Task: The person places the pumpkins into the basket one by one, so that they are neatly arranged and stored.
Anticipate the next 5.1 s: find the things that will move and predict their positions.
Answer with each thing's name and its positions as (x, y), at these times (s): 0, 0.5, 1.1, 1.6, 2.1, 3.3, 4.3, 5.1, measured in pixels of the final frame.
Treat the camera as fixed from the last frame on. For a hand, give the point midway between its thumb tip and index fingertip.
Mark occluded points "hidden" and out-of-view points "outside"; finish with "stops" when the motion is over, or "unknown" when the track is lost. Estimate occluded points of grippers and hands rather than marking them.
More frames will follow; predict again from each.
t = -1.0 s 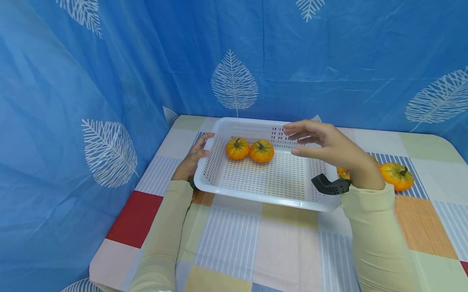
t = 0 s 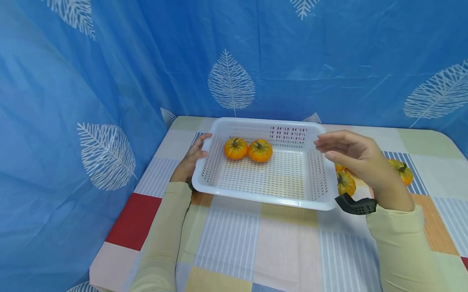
right hand: (326, 148) (336, 155) (340, 160) (344, 161) (350, 165) (351, 178) (347, 182) (349, 182)

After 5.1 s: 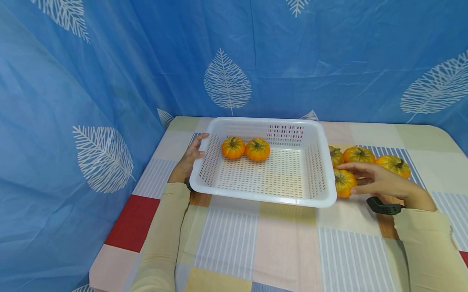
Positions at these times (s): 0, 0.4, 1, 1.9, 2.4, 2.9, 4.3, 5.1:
small orange pumpkin: (344, 183) (347, 181) (351, 176) (355, 168) (348, 162) (341, 160) (323, 157) (304, 143)
right hand: (347, 179) (353, 176) (361, 173) (366, 166) (361, 159) (354, 159) (336, 154) (314, 139)

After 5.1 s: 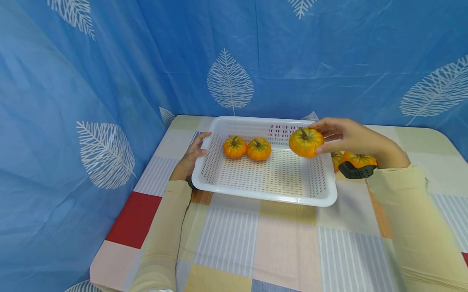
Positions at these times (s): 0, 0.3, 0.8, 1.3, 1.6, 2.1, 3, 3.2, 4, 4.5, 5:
small orange pumpkin: (306, 143) (298, 141) (289, 139) (285, 141) (284, 142) (283, 146) (282, 150) stops
right hand: (315, 140) (306, 139) (298, 136) (292, 138) (289, 139) (288, 143) (287, 148) (288, 148) (289, 149) (290, 145) (294, 141)

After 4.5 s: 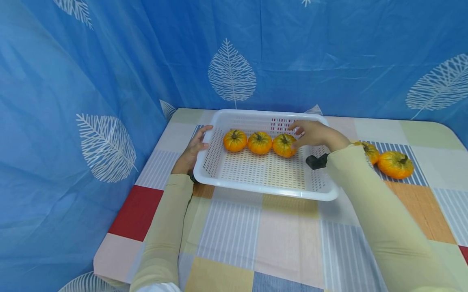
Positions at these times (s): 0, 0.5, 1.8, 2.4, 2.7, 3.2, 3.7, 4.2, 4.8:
right hand: (293, 139) (297, 135) (322, 138) (333, 150) (334, 156) (342, 158) (351, 163) (370, 159) (395, 149)

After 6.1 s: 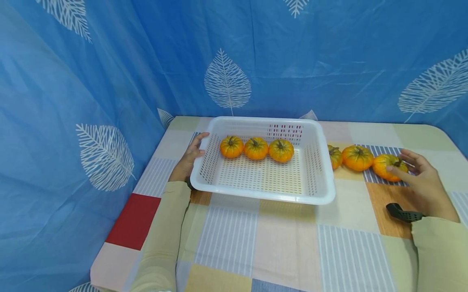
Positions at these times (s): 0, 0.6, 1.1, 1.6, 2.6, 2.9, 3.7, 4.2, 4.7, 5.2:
small orange pumpkin: (390, 168) (390, 168) (391, 167) (395, 165) (395, 156) (393, 150) (369, 147) (353, 148) (331, 150) (315, 150)
right hand: (401, 155) (400, 161) (400, 161) (404, 159) (402, 152) (401, 147) (377, 145) (358, 147) (337, 149) (320, 147)

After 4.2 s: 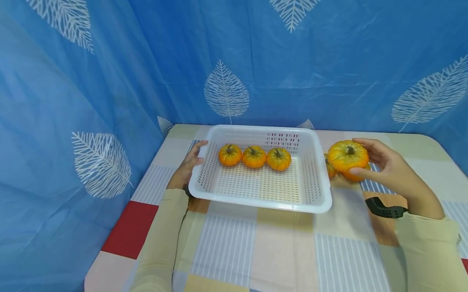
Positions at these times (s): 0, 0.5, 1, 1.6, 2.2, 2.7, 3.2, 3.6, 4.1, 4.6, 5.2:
small orange pumpkin: (348, 157) (327, 159) (313, 158) (296, 158) (279, 160) (267, 163) (256, 163) (249, 165) (242, 168) (236, 171) (233, 177)
right hand: (354, 156) (333, 158) (317, 156) (298, 156) (280, 157) (269, 159) (259, 161) (252, 162) (244, 165) (237, 168) (235, 174)

